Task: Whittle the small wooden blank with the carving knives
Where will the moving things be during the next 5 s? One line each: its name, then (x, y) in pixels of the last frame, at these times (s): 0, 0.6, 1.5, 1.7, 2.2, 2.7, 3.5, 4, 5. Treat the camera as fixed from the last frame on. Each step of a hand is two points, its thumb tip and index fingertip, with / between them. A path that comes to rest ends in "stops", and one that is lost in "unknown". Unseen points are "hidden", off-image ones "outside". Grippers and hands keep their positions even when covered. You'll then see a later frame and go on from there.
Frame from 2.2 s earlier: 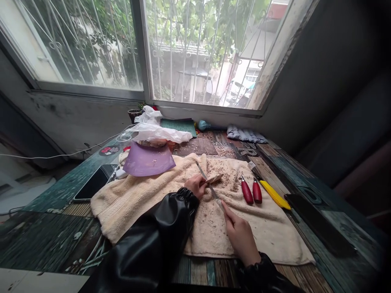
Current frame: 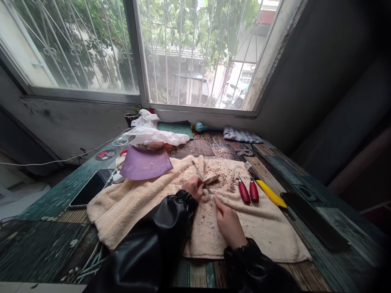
right hand: (218, 208)/(213, 197) (216, 203)/(211, 193) (227, 221)/(221, 207) (220, 208)/(214, 196) (225, 220)/(220, 207) (216, 204)/(212, 194) (216, 201)/(214, 193) (215, 203)/(212, 193) (219, 210)/(213, 196)

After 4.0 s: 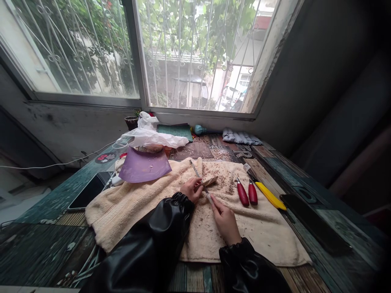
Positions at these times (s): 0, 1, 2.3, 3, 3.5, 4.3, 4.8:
thin metal file with pale handle: (202, 183) (203, 186) (204, 188) (205, 188) (203, 184) (206, 193) (210, 197)
left hand: (202, 187)/(203, 181) (200, 188)/(203, 185) (201, 189)/(202, 189) stops
right hand: (212, 205)/(210, 195) (216, 213)/(211, 198) (217, 210)/(214, 201) (218, 215)/(215, 204) (213, 208)/(211, 198) (218, 220)/(215, 206) (226, 228)/(222, 215)

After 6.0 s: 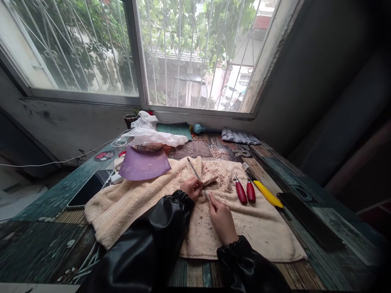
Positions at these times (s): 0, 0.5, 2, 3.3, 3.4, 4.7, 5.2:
thin metal file with pale handle: (200, 181) (201, 181) (204, 188) (202, 184) (202, 185) (206, 189) (202, 182)
right hand: (211, 203)/(208, 194) (210, 203)/(209, 194) (216, 214)/(213, 202) (213, 207)/(211, 196) (214, 208)/(211, 197) (222, 214)/(218, 204) (213, 206)/(210, 196)

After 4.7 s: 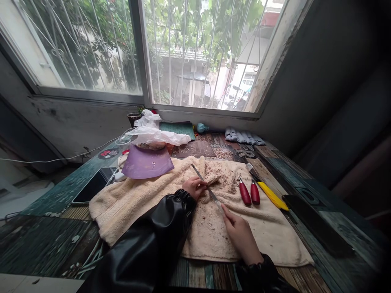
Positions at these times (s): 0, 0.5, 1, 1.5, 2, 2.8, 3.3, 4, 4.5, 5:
thin metal file with pale handle: (208, 189) (205, 182) (214, 200) (205, 183) (209, 194) (203, 182) (213, 198) (209, 189) (206, 184) (213, 199)
right hand: (225, 215)/(221, 205) (216, 207)/(213, 196) (232, 236)/(227, 221) (217, 206)/(213, 196) (224, 226)/(221, 212) (215, 207)/(212, 196) (231, 238)/(227, 223) (222, 222)/(217, 207) (219, 208)/(214, 198) (230, 236)/(225, 220)

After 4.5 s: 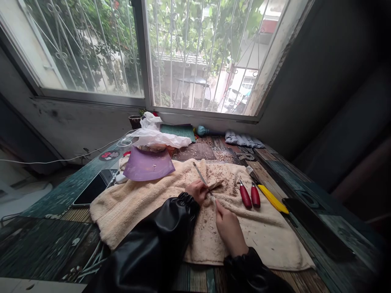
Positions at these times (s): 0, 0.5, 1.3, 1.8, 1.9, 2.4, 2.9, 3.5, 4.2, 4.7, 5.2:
thin metal file with pale handle: (206, 186) (214, 202) (211, 197) (207, 187) (206, 186) (209, 194) (209, 193) (209, 191) (211, 194) (207, 189) (205, 185)
right hand: (220, 211)/(215, 200) (231, 240)/(226, 223) (225, 229)/(221, 214) (218, 210)/(214, 199) (216, 207)/(211, 196) (221, 221)/(217, 209) (220, 221)/(217, 209) (220, 217)/(216, 205) (224, 224)/(220, 212) (218, 214)/(214, 203) (215, 204)/(211, 195)

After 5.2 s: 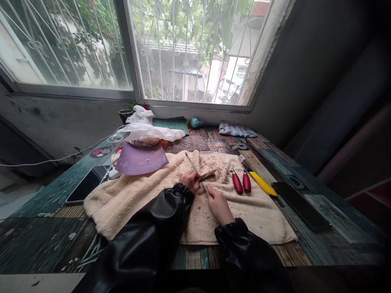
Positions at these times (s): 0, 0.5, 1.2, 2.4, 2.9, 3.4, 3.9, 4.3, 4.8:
thin metal file with pale handle: (199, 175) (198, 175) (204, 182) (201, 176) (200, 176) (199, 176) (200, 175) stops
left hand: (199, 178)/(200, 178) (200, 179)/(200, 179) (198, 177)/(198, 176) (200, 179)/(201, 180) (200, 179)/(200, 180) (197, 175)/(196, 173) (196, 174)/(194, 172) (196, 173)/(196, 172) (198, 175)/(197, 174)
right hand: (208, 192)/(204, 184) (207, 191)/(204, 183) (217, 205)/(212, 194) (211, 198)/(208, 189) (210, 196)/(207, 188) (205, 201)/(203, 187) (204, 202)/(202, 187) (207, 199)/(204, 186) (210, 199)/(207, 188)

